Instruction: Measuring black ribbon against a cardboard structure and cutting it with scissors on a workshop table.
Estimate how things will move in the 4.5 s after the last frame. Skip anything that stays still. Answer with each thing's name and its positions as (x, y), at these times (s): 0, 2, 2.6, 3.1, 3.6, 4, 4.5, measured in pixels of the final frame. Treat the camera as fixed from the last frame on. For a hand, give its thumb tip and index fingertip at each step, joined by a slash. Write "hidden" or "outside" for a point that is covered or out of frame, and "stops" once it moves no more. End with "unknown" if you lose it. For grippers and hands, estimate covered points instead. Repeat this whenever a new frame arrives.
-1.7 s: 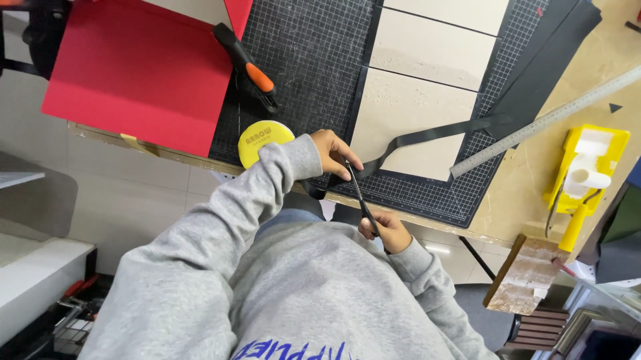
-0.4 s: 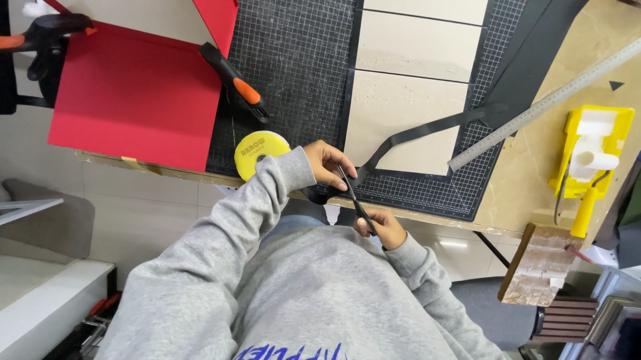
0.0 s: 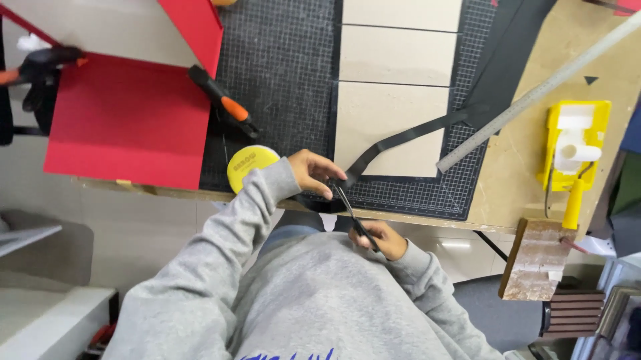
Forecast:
black-handled scissors: (355, 219) outside outside (584, 11) (412, 70) (428, 71) (439, 78)
black ribbon length: (409, 134) hidden hidden (124, 52) outside outside outside
black-edged three-panel cardboard cover: (397, 60) (395, 70) (408, 21) outside outside stops
right hand: (354, 239)/(356, 243) outside outside (553, 15)/(571, 14) (394, 87)/(405, 79) (407, 89)/(416, 88) (414, 93)/(423, 94)

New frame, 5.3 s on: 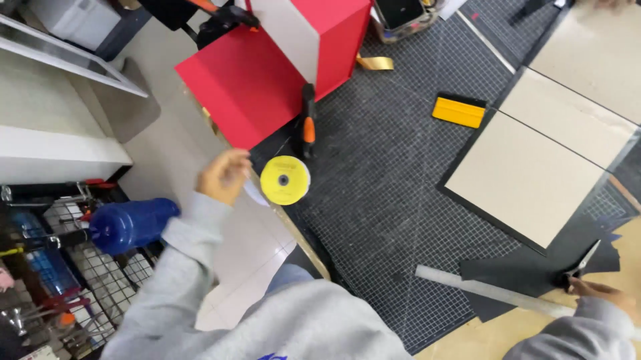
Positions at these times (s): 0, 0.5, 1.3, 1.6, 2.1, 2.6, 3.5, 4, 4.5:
black-handled scissors: (579, 268) (562, 275) stops
yellow ribbon spool: (284, 180) (290, 181) (299, 197) (301, 208) (287, 300) (301, 345) outside (249, 352) (157, 275)
left hand: (249, 169)/(247, 149) (282, 213)/(304, 161) (293, 218)/(313, 178) (306, 232)/(304, 192) (286, 339)/(291, 256) outside/(300, 331) outside/(305, 329) outside/(276, 283) (199, 292)/(195, 218)
right hand: (564, 274)/(574, 284) (307, 227)/(322, 213) (332, 236)/(336, 245) (320, 262)/(323, 269) (314, 310)/(312, 310) (323, 321)/(322, 316) outside outside (135, 344)/(137, 328)

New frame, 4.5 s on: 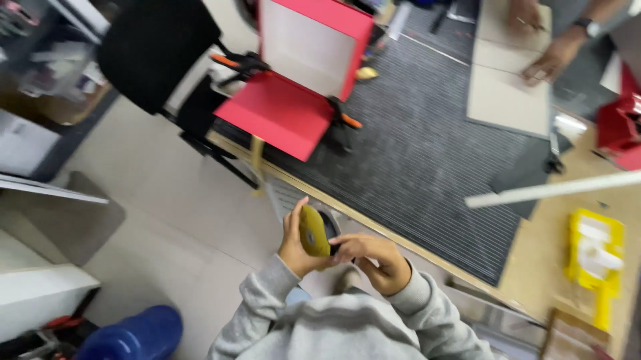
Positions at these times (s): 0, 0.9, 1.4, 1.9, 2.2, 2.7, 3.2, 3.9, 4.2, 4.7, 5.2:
yellow ribbon spool: (317, 233) (252, 208) (269, 233) (273, 240) (314, 245) (444, 263) (475, 235) (471, 200) (481, 207) (490, 210) (501, 218)
left hand: (337, 259)/(305, 199) (241, 227)/(225, 180) (267, 256)/(238, 215) (271, 231)/(271, 220) (323, 237)/(322, 227) (475, 254)/(476, 241) (538, 228)/(549, 229) (545, 210)/(560, 199) (567, 214)/(577, 198) (568, 191)/(580, 197) (551, 210)/(574, 196)
right hand: (362, 255)/(343, 260) (254, 240)/(249, 231) (267, 257)/(275, 230) (314, 261)/(298, 239) (455, 306)/(453, 289) outside outside outside outside outside (623, 237)/(631, 248)

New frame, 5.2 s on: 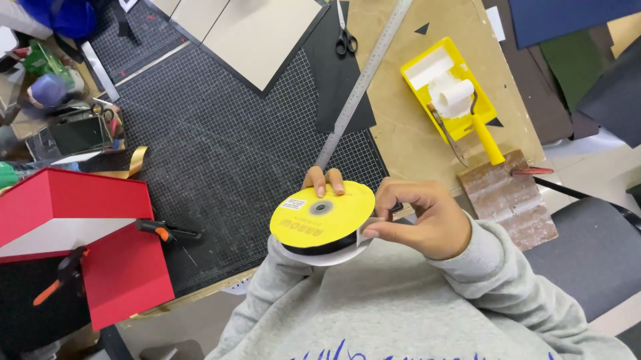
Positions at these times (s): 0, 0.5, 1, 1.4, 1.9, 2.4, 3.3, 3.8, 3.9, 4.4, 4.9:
yellow ribbon spool: (322, 219) (326, 210) (330, 234) (342, 211) (501, 32) (485, 29) (479, 27) stops
small piece of tape: (365, 233) (367, 219) hidden hidden hidden hidden hidden hidden hidden hidden hidden
left hand: (311, 234)/(320, 192) (316, 228)/(325, 187) (331, 244)/(338, 204) (376, 215)/(366, 169) (335, 193)/(326, 176) (306, 229)/(269, 226) (317, 233)/(265, 224) (303, 226)/(270, 219) (302, 227)/(271, 218) (262, 217)/(244, 203) (254, 219)/(237, 205)
right hand: (364, 232)/(383, 228) (368, 212)/(383, 210) (358, 236)/(362, 186) (402, 247)/(370, 178) (494, 48)/(513, 27) (495, 21)/(509, 12) (602, 126)/(603, 117) (408, 175)/(400, 171) (390, 180)/(379, 173) (370, 152)/(372, 131) (366, 152)/(367, 131)

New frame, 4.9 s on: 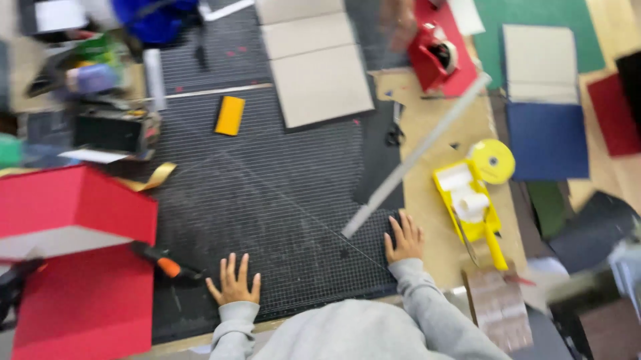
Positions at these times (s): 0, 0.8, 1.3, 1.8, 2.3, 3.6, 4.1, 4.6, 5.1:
long steel ruler: (417, 155) (417, 155) (411, 161) (425, 165) (445, 159) (424, 165) stops
thin black strip: (440, 98) (440, 98) (440, 98) (457, 99) (484, 91) (467, 124) stops
right hand: (386, 235)/(391, 217) (386, 236)/(391, 218) (442, 118)/(450, 110) (468, 98)/(481, 109) (521, 90)/(515, 101) (481, 114)/(495, 109) (357, 247)/(358, 227) stops

